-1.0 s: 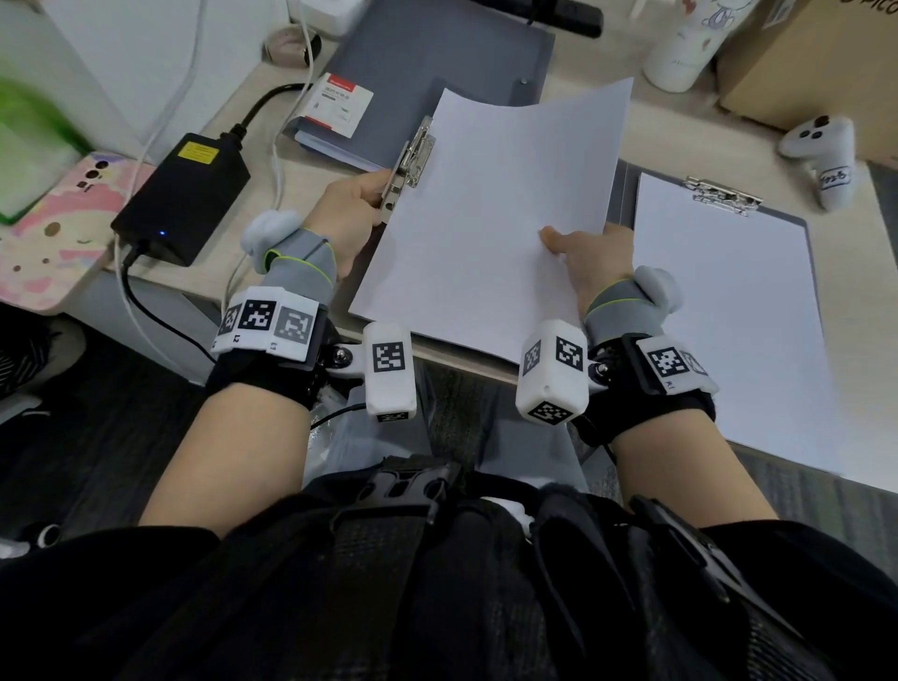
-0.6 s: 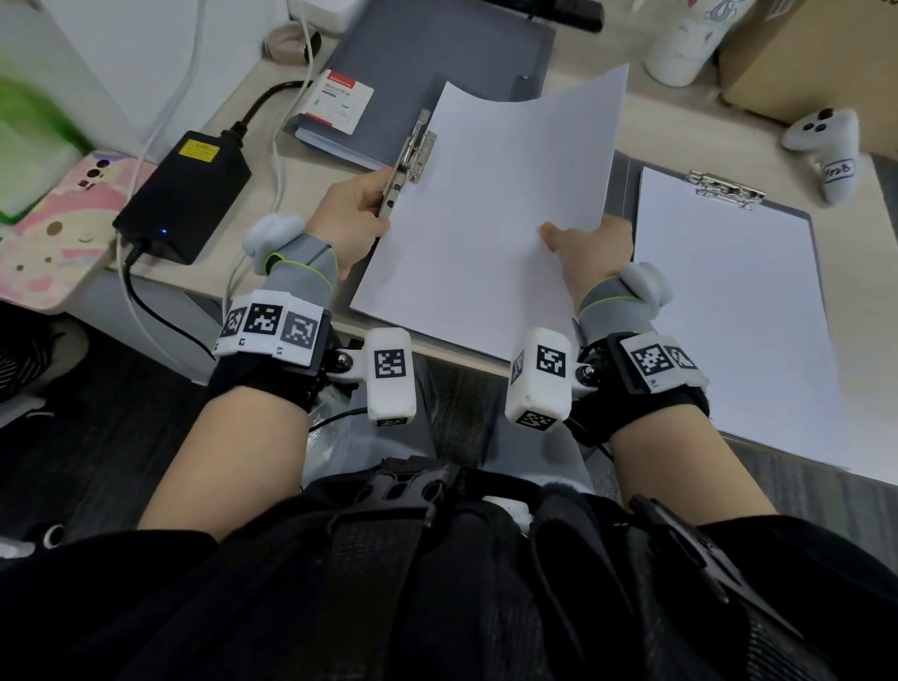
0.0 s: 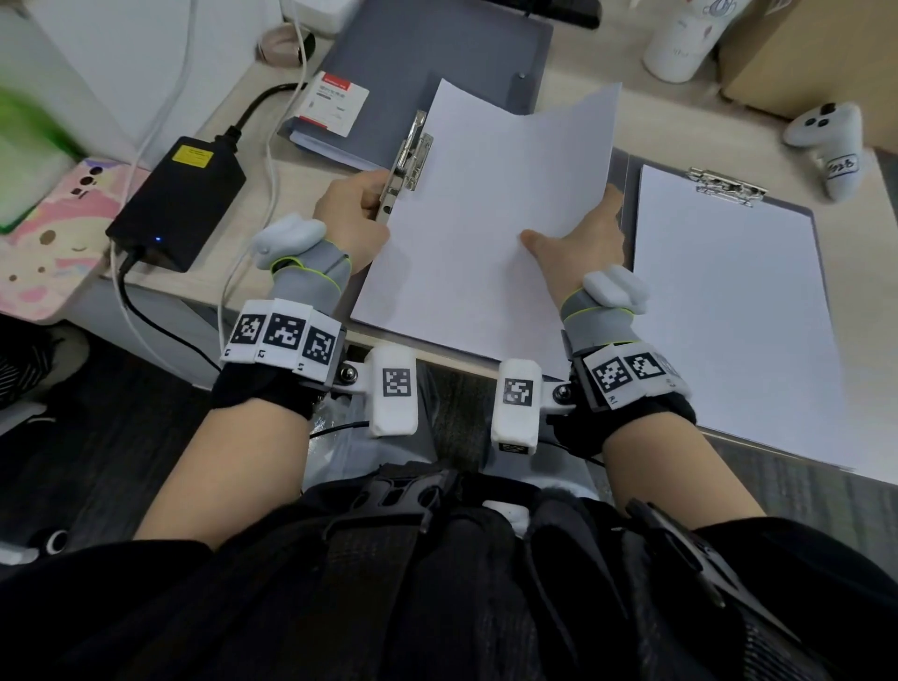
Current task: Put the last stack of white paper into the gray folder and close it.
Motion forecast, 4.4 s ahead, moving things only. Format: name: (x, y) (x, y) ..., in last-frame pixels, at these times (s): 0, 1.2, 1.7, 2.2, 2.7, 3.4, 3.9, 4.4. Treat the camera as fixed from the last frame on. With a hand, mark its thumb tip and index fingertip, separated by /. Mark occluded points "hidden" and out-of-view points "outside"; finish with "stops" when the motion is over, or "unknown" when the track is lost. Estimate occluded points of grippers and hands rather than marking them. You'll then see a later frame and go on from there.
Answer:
stack of white paper: (484, 218) (483, 225) (482, 230) (481, 228) (481, 228) (488, 224) (595, 189) hidden
gray folder with metal clips: (627, 201) (627, 201) (627, 201) (627, 201) (620, 197) (621, 207) (601, 219) (762, 195)
left hand: (379, 233)/(403, 183) (407, 117)/(411, 148) (382, 172)/(372, 193) (382, 214)/(367, 207) (390, 210)/(385, 193) (384, 165)/(405, 144) (555, 120)/(583, 49) (717, 211)/(752, 158)
right hand: (529, 229)/(599, 193) (514, 236)/(575, 226) (516, 235)/(576, 226) (514, 235)/(575, 226) (515, 234)/(573, 226) (510, 232)/(566, 216) (567, 182)/(563, 190) (890, 187)/(883, 178)

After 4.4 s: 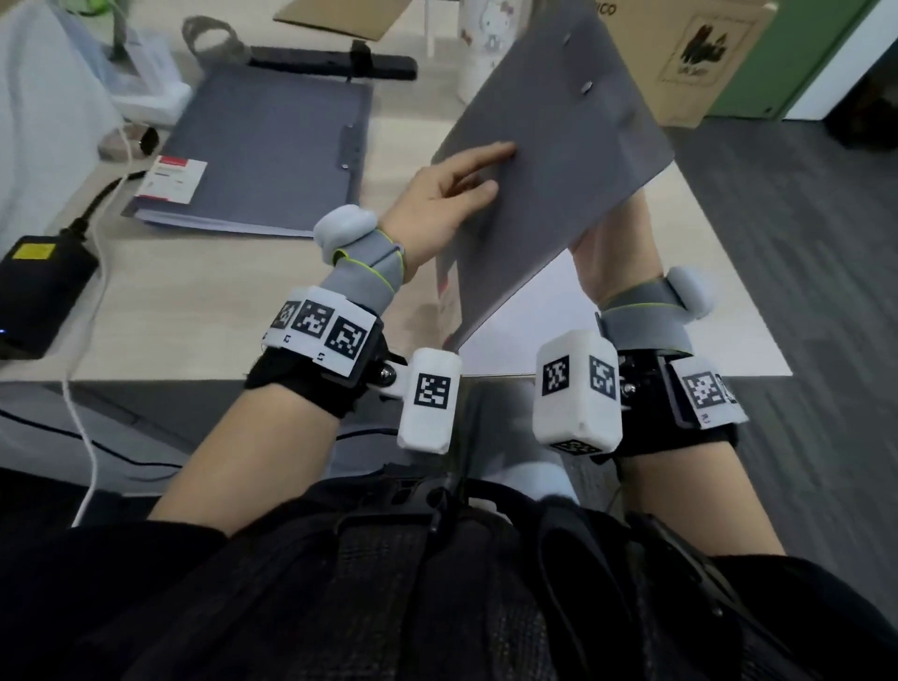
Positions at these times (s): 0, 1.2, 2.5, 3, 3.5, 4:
gray folder with metal clips: (547, 175) (536, 268) (450, 209) (342, 182) (297, 151) (299, 155)
left hand: (488, 191)/(503, 147) (538, 243)/(538, 223) (366, 213)/(344, 171) (239, 173)/(231, 179) (192, 138)/(189, 112) (209, 141)/(204, 120)
right hand: (586, 144)/(566, 138) (653, 302)/(671, 281) (498, 224)/(557, 223) (390, 187)/(431, 183) (317, 151)/(367, 136) (319, 157)/(374, 149)

